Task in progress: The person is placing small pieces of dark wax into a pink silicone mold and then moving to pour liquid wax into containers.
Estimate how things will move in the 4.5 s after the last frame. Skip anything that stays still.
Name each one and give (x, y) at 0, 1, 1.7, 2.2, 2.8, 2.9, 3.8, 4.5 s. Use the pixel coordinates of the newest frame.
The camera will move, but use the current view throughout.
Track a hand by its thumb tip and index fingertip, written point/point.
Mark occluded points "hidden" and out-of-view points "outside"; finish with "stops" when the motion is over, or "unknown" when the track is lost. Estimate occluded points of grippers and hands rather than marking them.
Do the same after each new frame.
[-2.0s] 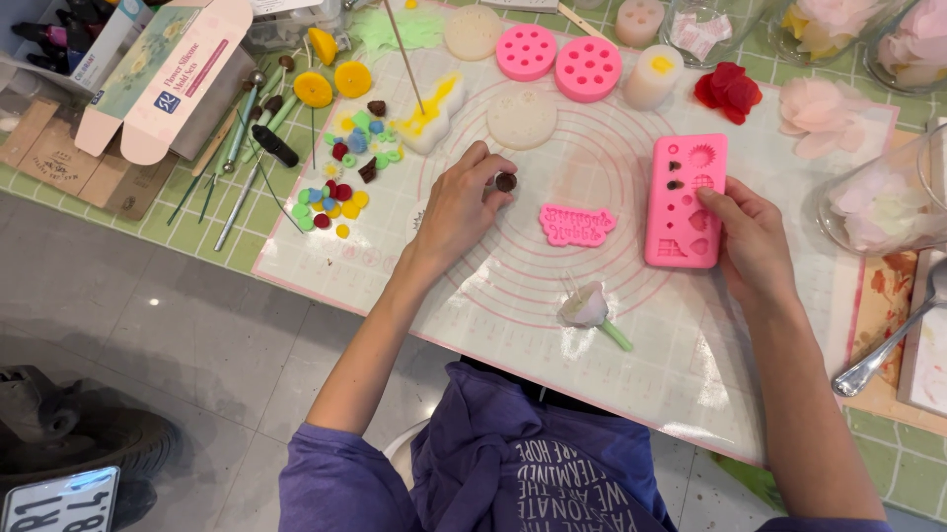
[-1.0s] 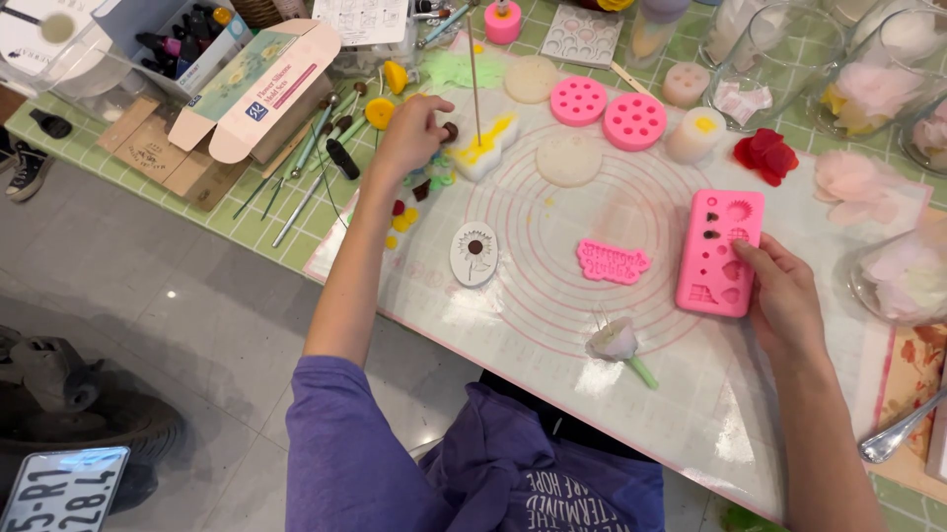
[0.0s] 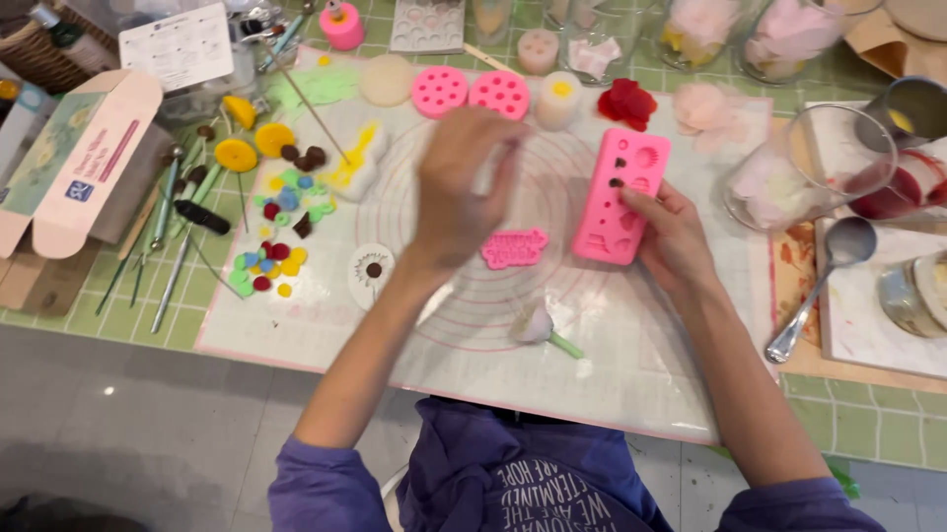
pink rectangular silicone mold: (621, 197) (612, 196) (630, 195) (628, 195) (626, 211) (624, 213) (629, 219) (629, 219)
small dark wax piece: (616, 183) (607, 185) (616, 171) (606, 163) (581, 153) (584, 163) (606, 179) (614, 180)
small dark wax heart: (620, 163) (626, 172) (634, 165) (637, 164) (634, 181) stops
left hand: (514, 148)/(519, 131) (596, 176)/(599, 177) (616, 181)/(612, 165) (610, 175)/(610, 163) (570, 158)/(597, 163) (573, 161)/(596, 173) (599, 179)/(602, 194) (607, 186)/(614, 184)
right hand: (632, 191)/(623, 178) (639, 185)/(612, 181) (648, 185)/(622, 184) (648, 180)/(627, 182) (631, 182)/(710, 131) (627, 189)/(691, 140) (614, 195)/(615, 177) (624, 185)/(634, 180)

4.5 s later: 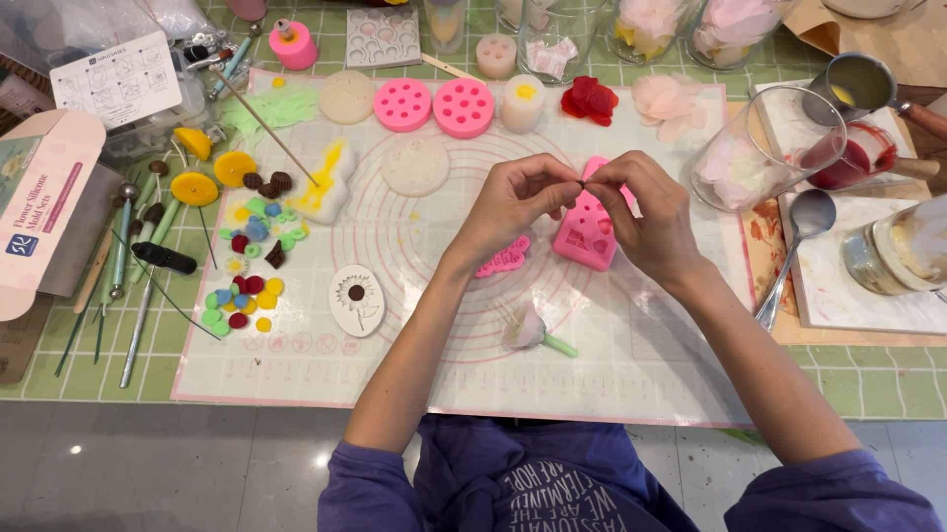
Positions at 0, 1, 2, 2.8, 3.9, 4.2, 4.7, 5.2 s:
pink rectangular silicone mold: (595, 217) (595, 217) (613, 222) (617, 220) (606, 219) (604, 235) stops
small dark wax heart: (597, 183) (597, 183) (612, 186) (603, 187) (574, 177) (570, 182) (592, 196) (604, 194)
left hand: (574, 189)/(580, 187) (242, 249)/(244, 235) (565, 216)/(573, 203) (598, 199)/(601, 174) (566, 180)/(573, 175) (557, 182)/(565, 181) (577, 199)/(593, 197) (593, 201)/(605, 203)
right hand: (590, 187)/(599, 181) (696, 220)/(710, 224) (638, 190)/(657, 171) (624, 198)/(620, 175) (620, 191)/(620, 169) (613, 203)/(621, 160) (601, 212)/(596, 192) (613, 207)/(610, 190)

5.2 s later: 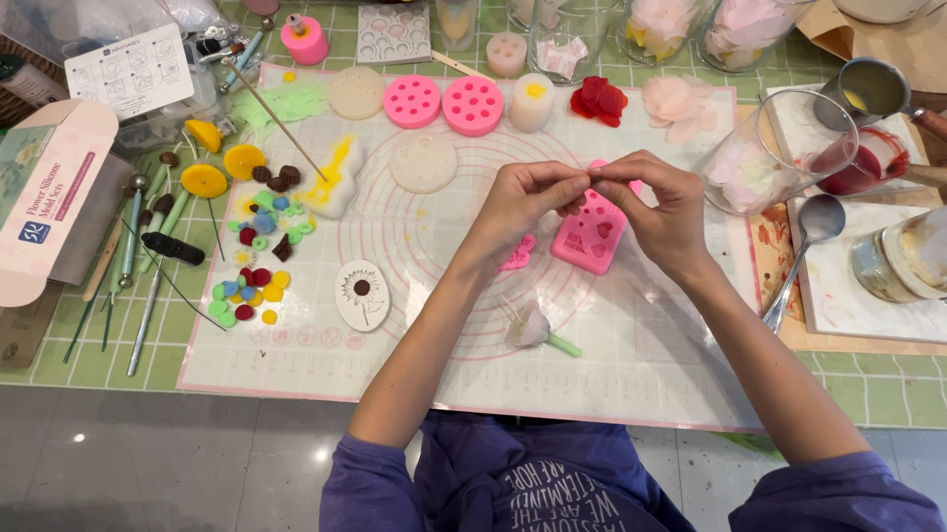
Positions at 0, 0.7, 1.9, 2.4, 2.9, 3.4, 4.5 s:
pink rectangular silicone mold: (595, 222) (595, 222) (595, 222) (602, 214) (552, 172) stops
left hand: (580, 181)/(592, 184) (560, 173)/(563, 176) (585, 206)/(589, 169) (619, 192)/(630, 152) (524, 153)/(502, 139) (498, 163)/(494, 155) (558, 143)/(570, 138)
right hand: (600, 187)/(597, 170) (583, 189)/(584, 179) (842, 299)/(845, 298) (709, 269)/(722, 242) (571, 221)/(584, 156) (578, 202)/(579, 144) (722, 260)/(720, 236)

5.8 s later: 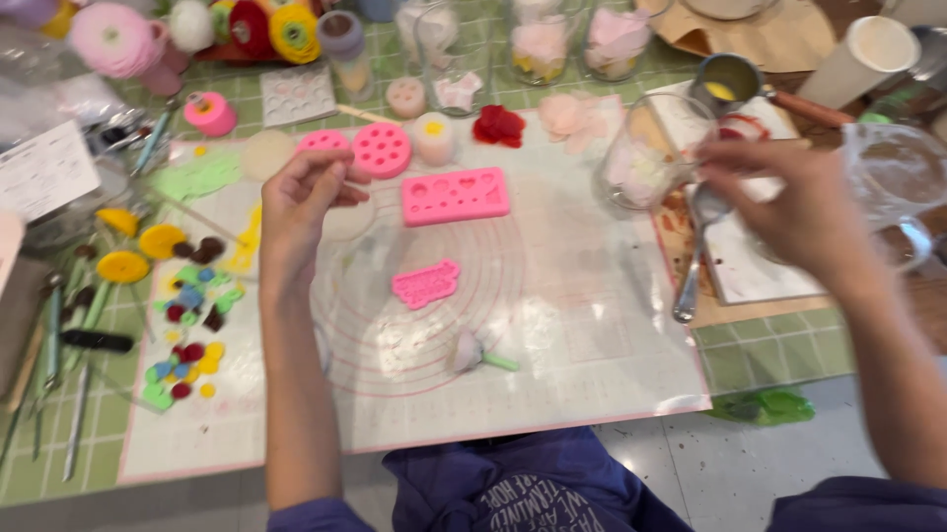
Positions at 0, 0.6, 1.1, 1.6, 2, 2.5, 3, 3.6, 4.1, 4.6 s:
small metal pot with wooden handle: (727, 84) (727, 84) (727, 84) (727, 84) (731, 81) hidden hidden (744, 39) outside outside
left hand: (337, 165)/(347, 156) (296, 163)/(296, 151) (345, 153)/(349, 135) (770, 42)/(772, 31) (782, 135)/(799, 122) (772, 80)/(804, 70) (756, 91)/(788, 85) (814, 75)/(808, 84) outside/(946, 45) outside

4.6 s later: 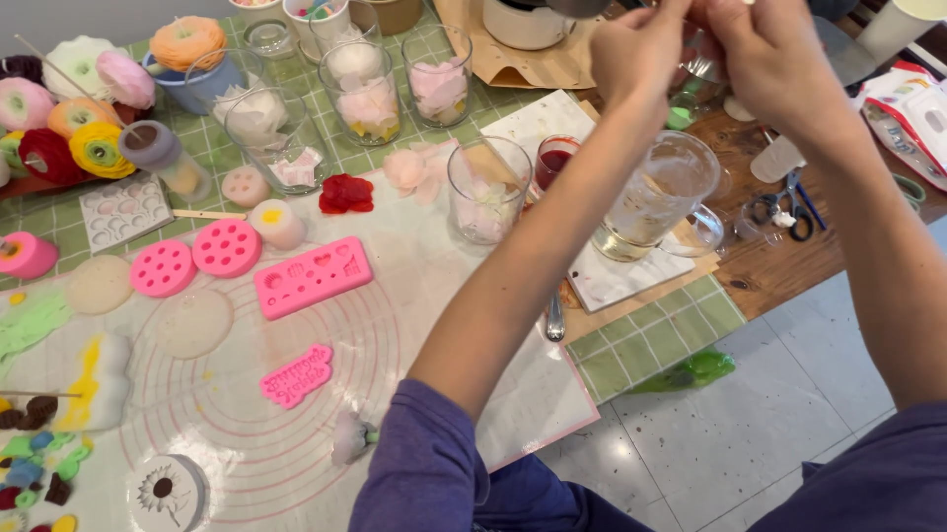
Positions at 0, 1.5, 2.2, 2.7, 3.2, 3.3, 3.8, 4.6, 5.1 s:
small metal pot with wooden handle: (580, 6) (470, 40) (525, 53) (747, 58) (752, 42) (739, 44) (784, 56) (831, 62) (763, 52)
clear glass pitcher: (658, 197) (609, 97) (653, 90) stops
white paper towel roll: (778, 158) (778, 158) (778, 158) (789, 156) (799, 138) (786, 144) (810, 170) (804, 164) (805, 140)
left hand: outside/(690, 16) (488, 56)/(480, 75) (541, 73)/(530, 89) (736, 106)/(708, 110) (754, 121)/(720, 85) (745, 113)/(712, 79) (771, 130)/(759, 82) (779, 148)/(781, 87) (754, 118)/(752, 70)
right hand: outside/(688, 19) (648, 73)/(641, 102) (804, 120)/(796, 90) (781, 169)/(813, 126) (752, 157)/(801, 114) (770, 163)/(798, 120) (844, 103)/(820, 100) (852, 88)/(840, 101) (930, 129)/(903, 130)

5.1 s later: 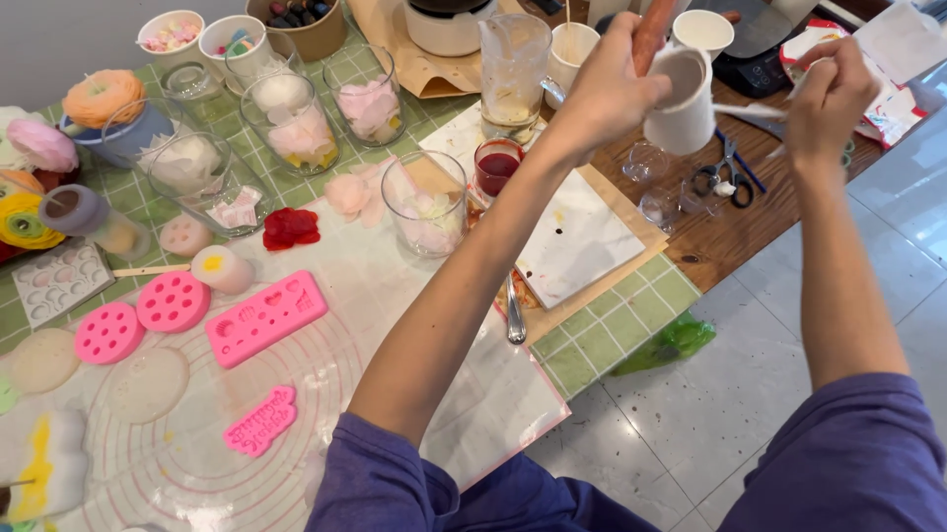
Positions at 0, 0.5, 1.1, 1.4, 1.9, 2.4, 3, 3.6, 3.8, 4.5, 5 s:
small metal pot with wooden handle: (656, 18) (608, 10) (578, 14) (588, 16) (569, 12) (617, 17) (601, 19) (591, 14) (596, 14) (535, 2) (564, 4)
white paper towel roll: (681, 100) (649, 73) (619, 68) (636, 72) (608, 64) (670, 54) (665, 88) stops
torn white tissue piece: (762, 114) (830, 132) (825, 132) (701, 152) (717, 136) (705, 108) (713, 61) (567, 66) (573, 63) (589, 64) (561, 60)
left hand: (664, 83)/(656, 36) (629, 50)/outside (598, 45)/outside (611, 53)/outside (593, 48)/outside (602, 67)/(585, 72) (540, 31)/(530, 60) (540, 54)/(526, 61) (543, 62)/(530, 68) (472, 10)/(485, 49) (521, 40)/(519, 74)
right hand: (837, 69)/(813, 73) (881, 135)/(877, 139) (843, 111)/(833, 96) (663, 115)/(665, 76) (685, 110)/(689, 78) (670, 76)/(692, 49) (732, 59)/(761, 38) (610, 49)/(588, 36) (611, 54)/(592, 39) (600, 73)/(601, 31) (586, 41)/(573, 30)

